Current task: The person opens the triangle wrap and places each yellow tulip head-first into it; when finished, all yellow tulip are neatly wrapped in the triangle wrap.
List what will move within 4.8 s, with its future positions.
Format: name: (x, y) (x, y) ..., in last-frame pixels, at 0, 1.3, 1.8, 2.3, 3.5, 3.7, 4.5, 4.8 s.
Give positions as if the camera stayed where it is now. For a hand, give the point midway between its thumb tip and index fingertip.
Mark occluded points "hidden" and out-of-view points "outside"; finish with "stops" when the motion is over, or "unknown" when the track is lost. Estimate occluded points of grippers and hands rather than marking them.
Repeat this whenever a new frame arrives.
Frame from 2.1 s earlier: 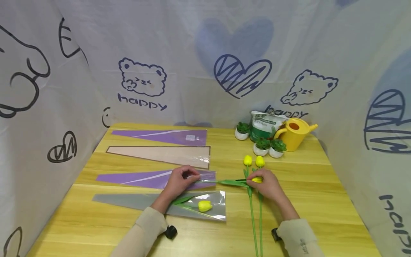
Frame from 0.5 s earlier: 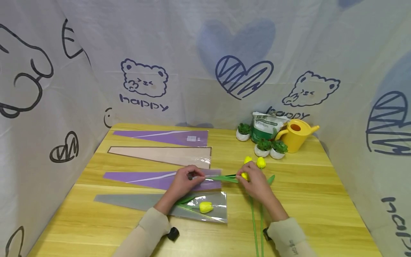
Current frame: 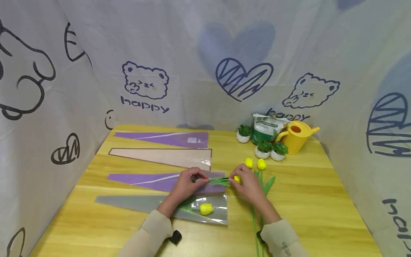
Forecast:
yellow tulip: (215, 181) (213, 189) (212, 186) (207, 186) (202, 184) (201, 184) (195, 185) (193, 185)
right hand: (227, 177) (232, 185) (230, 180) (222, 180) (219, 178) (219, 178) (215, 179) (220, 177)

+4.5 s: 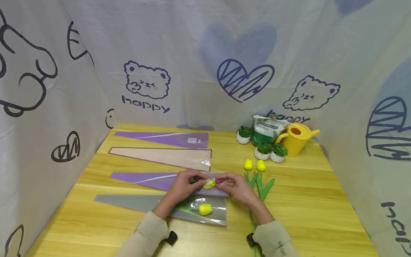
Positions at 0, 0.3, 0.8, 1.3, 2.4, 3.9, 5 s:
left hand: (205, 178) (203, 177) (200, 179) (194, 179) (194, 171) (190, 157) (193, 154)
right hand: (215, 180) (220, 177) (223, 177) (220, 181) (231, 179) (255, 201) (255, 201)

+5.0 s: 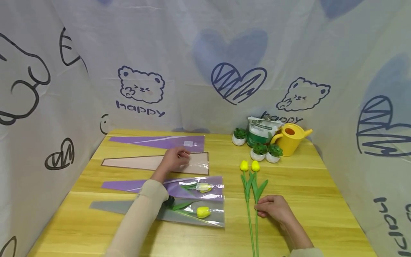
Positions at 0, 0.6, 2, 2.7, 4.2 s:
yellow tulip: (256, 201) (256, 201) (257, 200) (258, 200) (266, 175)
right hand: (252, 202) (252, 202) (252, 202) (254, 201) (259, 175)

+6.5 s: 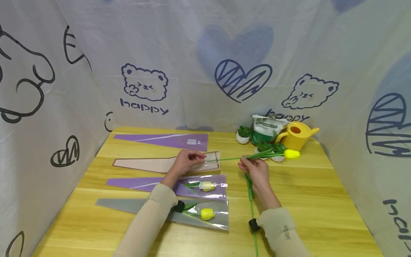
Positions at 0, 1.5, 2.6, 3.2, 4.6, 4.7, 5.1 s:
yellow tulip: (249, 157) (232, 160) (231, 165) (231, 166) (228, 166) (228, 166) (222, 166)
left hand: (204, 158) (210, 160) stops
right hand: (239, 156) (223, 160) (224, 165) (237, 158) (251, 162) (251, 162) (244, 162)

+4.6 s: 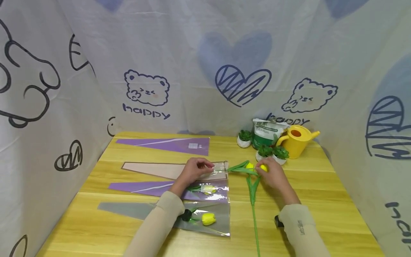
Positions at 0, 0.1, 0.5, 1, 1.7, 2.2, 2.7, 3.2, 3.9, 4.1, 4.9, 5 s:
yellow tulip: (229, 169) (229, 169) (223, 169) (216, 170) (209, 171) (207, 171) (206, 171) (197, 171) (191, 171) (191, 171) (184, 172) (184, 172)
right hand: (252, 166) (252, 165) (245, 165) (237, 165) (229, 166) (234, 158) (236, 162) (228, 163) (224, 165) (223, 165) stops

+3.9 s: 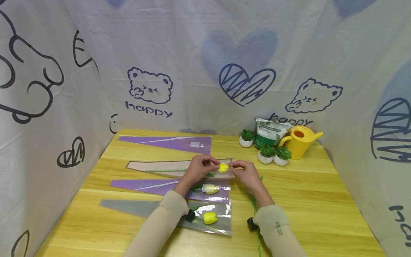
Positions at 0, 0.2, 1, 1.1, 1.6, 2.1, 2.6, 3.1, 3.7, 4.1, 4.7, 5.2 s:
yellow tulip: (193, 170) (193, 170) (185, 171) stops
left hand: (218, 163) (217, 163) (210, 162) (208, 162) (203, 165) (203, 166) (204, 166) (204, 167) (204, 167) (204, 167) (200, 160) (189, 143)
right hand: (226, 164) (225, 164) (222, 165) (223, 165) (224, 166) (223, 168) (223, 168) (228, 166) (258, 181) (256, 199) (250, 202) (250, 202)

